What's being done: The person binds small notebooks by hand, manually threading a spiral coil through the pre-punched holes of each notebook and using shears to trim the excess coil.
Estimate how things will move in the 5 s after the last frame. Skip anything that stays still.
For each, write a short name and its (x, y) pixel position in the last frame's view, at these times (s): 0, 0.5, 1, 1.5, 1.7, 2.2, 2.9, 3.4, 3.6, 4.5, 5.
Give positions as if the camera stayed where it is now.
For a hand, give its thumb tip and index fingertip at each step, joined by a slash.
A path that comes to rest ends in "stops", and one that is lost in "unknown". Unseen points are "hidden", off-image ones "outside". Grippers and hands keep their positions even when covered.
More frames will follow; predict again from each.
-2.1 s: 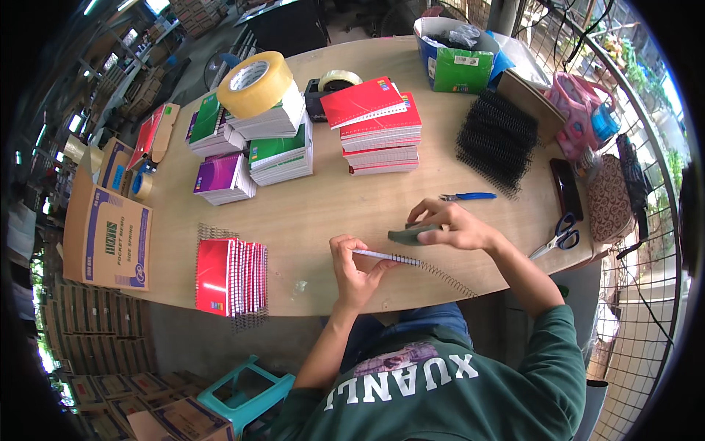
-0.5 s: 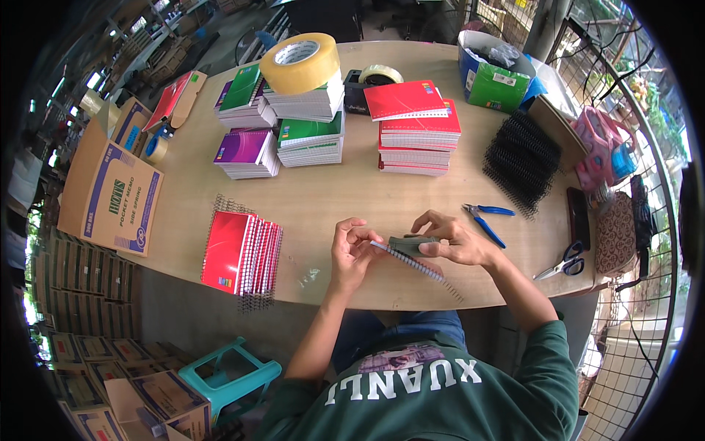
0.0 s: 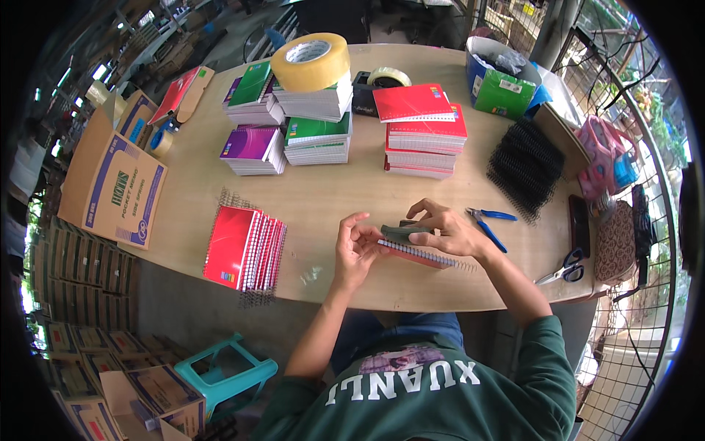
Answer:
blue-handled wire cutters: (486, 222) (483, 221) (439, 210) (441, 221) (478, 209) (485, 225) stops
red pocket notebook: (416, 255) (411, 257) (413, 265) (380, 264) (232, 270) (229, 256) (228, 245) stops
red pocket notebook: (413, 103) (413, 103) (413, 103) (413, 103) (413, 103) (413, 103) (426, 101) (398, 91) (434, 180) (403, 250) (405, 254)
black spiral coil: (427, 256) (421, 245) (425, 251) (393, 259) (246, 256) (251, 257) (245, 250) stops
black spiral coil: hidden hidden hidden hidden hidden hidden hidden hidden hidden (511, 191) (490, 221)
left hand: (387, 247)/(365, 215) (385, 247)/(356, 207) (394, 247)/(365, 201) (357, 250)/(353, 245) (207, 224)/(210, 219) (251, 215)/(255, 209) (418, 109)/(434, 91) (406, 83)/(417, 64) (424, 165)/(395, 123) (389, 256)/(387, 243) (400, 253)/(384, 246)
right hand: (414, 242)/(410, 233) (483, 234)/(491, 205) (440, 238)/(411, 226) (448, 228)/(443, 204) (481, 219)/(479, 197) (471, 239)/(466, 216) (465, 219)/(464, 207) (503, 221)/(506, 206) (458, 238)/(480, 199) (496, 192)/(501, 187) (479, 222)/(469, 211)

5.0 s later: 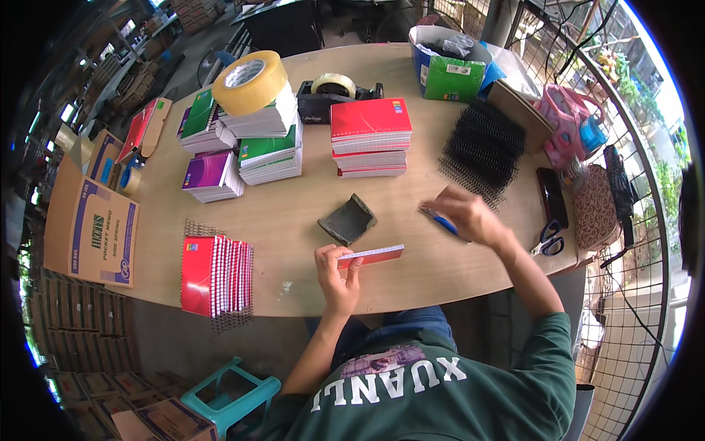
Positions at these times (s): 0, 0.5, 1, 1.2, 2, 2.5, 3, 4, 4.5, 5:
dark green rubber pad: (347, 220) (347, 220) (347, 220) (347, 220) (415, 245) (394, 240) (375, 245) (340, 228) stops
blue-handled wire cutters: (441, 219) (441, 219) (441, 219) (441, 219) (441, 219) (441, 219) (441, 219) (431, 209) (373, 215) (450, 196)
red pocket notebook: (371, 256) (369, 258) (368, 257) (368, 258) (362, 263) (369, 261) (374, 261) (371, 260) (373, 273) (214, 261)
black spiral coil: (452, 209) (423, 242) (417, 244) (417, 245) (437, 272) (413, 269) (404, 265) (381, 243) (384, 258) (237, 266)
left hand: (364, 256)/(347, 252) (361, 257)/(345, 254) (362, 257)/(345, 256) (363, 258)/(346, 255) (373, 264)/(336, 250) (379, 263)/(345, 247) (377, 259)/(347, 242) (343, 251)/(310, 224) (345, 254)/(312, 223) (182, 292)/(170, 280)
right hand: (440, 213)/(428, 203) (414, 251)/(406, 244) (404, 255)/(404, 243) (402, 259)/(399, 243) (423, 251)/(405, 250) (401, 255)/(395, 246) (387, 251)/(378, 240) (433, 221)/(429, 193) (383, 240)/(368, 232) (449, 203)/(452, 187)

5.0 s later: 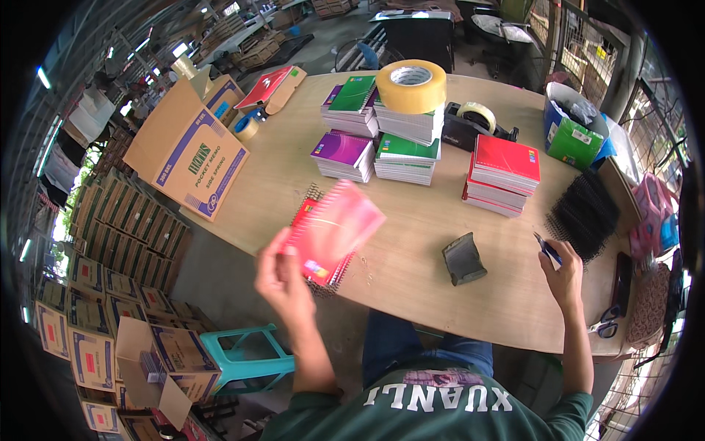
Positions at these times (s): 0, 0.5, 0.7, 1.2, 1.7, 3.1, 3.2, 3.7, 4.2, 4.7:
dark green rubber pad: (464, 259) (464, 259) (464, 259) (464, 259) (464, 259) (464, 259) (464, 259) (464, 259) (455, 234) (486, 236)
blue-handled wire cutters: (548, 249) (546, 267) stops
red pocket notebook: (335, 230) (306, 237) (311, 233) stops
red pocket notebook: (508, 158) (508, 158) (508, 158) (512, 162) (521, 161) (451, 277) (452, 277) (451, 277) (444, 285) (454, 285)
black spiral coil: (355, 243) (323, 247) (327, 242) stops
black spiral coil: hidden hidden hidden hidden (565, 238) (508, 271) (513, 266) (510, 273) (499, 298) (505, 305)
left hand: (288, 245)/(281, 230) (276, 253)/(271, 241) (261, 254)/(238, 244) (519, 166)/(536, 163) (505, 148)/(525, 132) (445, 273)/(438, 270) (446, 273)/(439, 268) (446, 273)/(436, 269) (440, 282)/(434, 277) (464, 290)/(444, 272)
right hand: (544, 256)/(550, 243) (546, 274)/(555, 256) (498, 300)/(497, 275) (538, 239)/(539, 233) (559, 245)/(563, 242) (494, 277)/(494, 271) (491, 279)/(492, 275) (484, 285)/(485, 269) (456, 243)/(470, 233) (472, 260)/(486, 238)

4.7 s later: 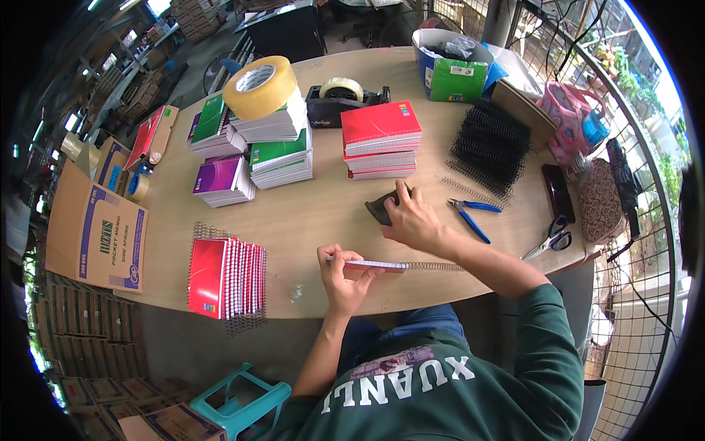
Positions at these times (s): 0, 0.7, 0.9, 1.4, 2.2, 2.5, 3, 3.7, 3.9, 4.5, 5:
dark green rubber pad: (384, 206) (401, 235) (401, 245) (402, 231) (366, 240) (375, 250) (375, 250) (375, 250) (375, 250) (375, 250) (361, 217)
blue-handled wire cutters: (469, 212) (469, 212) (469, 212) (469, 212) (469, 212) (463, 212) (395, 211) (446, 197) (450, 206) stops
red pocket notebook: (374, 266) (375, 263) (377, 262) (380, 260) (381, 262) (381, 265) (379, 273) (243, 315) (196, 297) (213, 288) (206, 276)
black spiral coil: (435, 266) (434, 274) (436, 263) (420, 261) (389, 256) (389, 253) (392, 259) (246, 313) (205, 292) (226, 292) (222, 279)
left hand: (385, 268)/(356, 258) (385, 265)/(353, 253) (388, 264)/(355, 252) (389, 262)/(357, 250) (354, 256)/(328, 233) (352, 257)/(323, 232) (355, 258)/(324, 224) (201, 282)/(211, 275) (197, 240)/(201, 238) (222, 239)/(225, 233) (382, 152)/(393, 135)
right hand: (384, 233)/(391, 205) (423, 236)/(410, 242) (423, 237)/(412, 240) (420, 231)/(402, 238) (386, 236)/(374, 218) (468, 226)/(474, 201) (405, 242)/(378, 228) (447, 209)/(445, 188) (457, 214)/(455, 194) (455, 220)/(451, 194) (394, 234)/(383, 217)

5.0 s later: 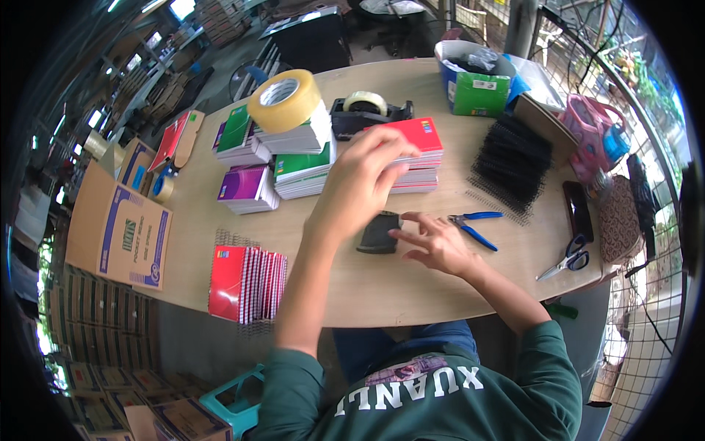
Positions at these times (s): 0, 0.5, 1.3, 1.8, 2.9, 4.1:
dark green rubber pad: (380, 233) (379, 233) (379, 233) (379, 233) (379, 233) (429, 275)
blue-handled scissors: (567, 259) (567, 259) (567, 259) (567, 259) (564, 269) (405, 138)
red pocket notebook: (413, 135) (402, 141) (379, 287) (381, 280) (380, 286) (387, 284)
black spiral coil: hidden (492, 194) (432, 256) (433, 265) (446, 290) (445, 298)
left hand: (401, 173)/(411, 156) (430, 136)/(436, 128) (371, 285)/(358, 279) (373, 281)/(358, 278) (385, 289)/(355, 279) (403, 287)/(371, 273)
right hand: (412, 250)/(402, 233) (478, 203)/(481, 198) (421, 268)/(415, 262) (418, 277)/(414, 264) (564, 270)/(566, 257) (439, 268)/(421, 262)

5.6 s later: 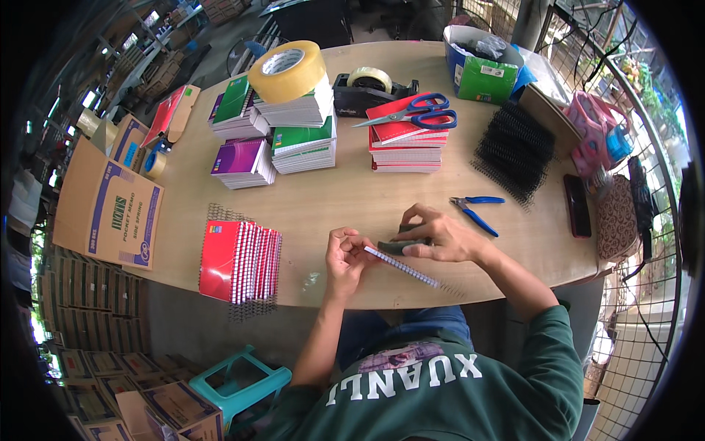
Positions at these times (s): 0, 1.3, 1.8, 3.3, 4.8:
dark green rubber pad: (401, 246) hidden (403, 242) (399, 244) (402, 219)
blue-handled wire cutters: (471, 208) (401, 228) (424, 219) (474, 225) (474, 225)
red pocket notebook: (401, 267) (410, 277) (403, 279) (216, 264) (216, 264)
red pocket notebook: (404, 119) (404, 119) (404, 119) (404, 119) (396, 253)
black spiral coil: (419, 275) (427, 264) (419, 263) (234, 268) (234, 268)
left hand: (375, 253)/(354, 232) (385, 259)/(349, 216) (382, 256)/(348, 215) (204, 291)/(180, 282) (370, 252)/(359, 236)
right hand: (415, 251)/(402, 242) (397, 257)/(395, 224) (430, 242)/(404, 229) (425, 266)/(411, 240) (417, 253)/(414, 242)

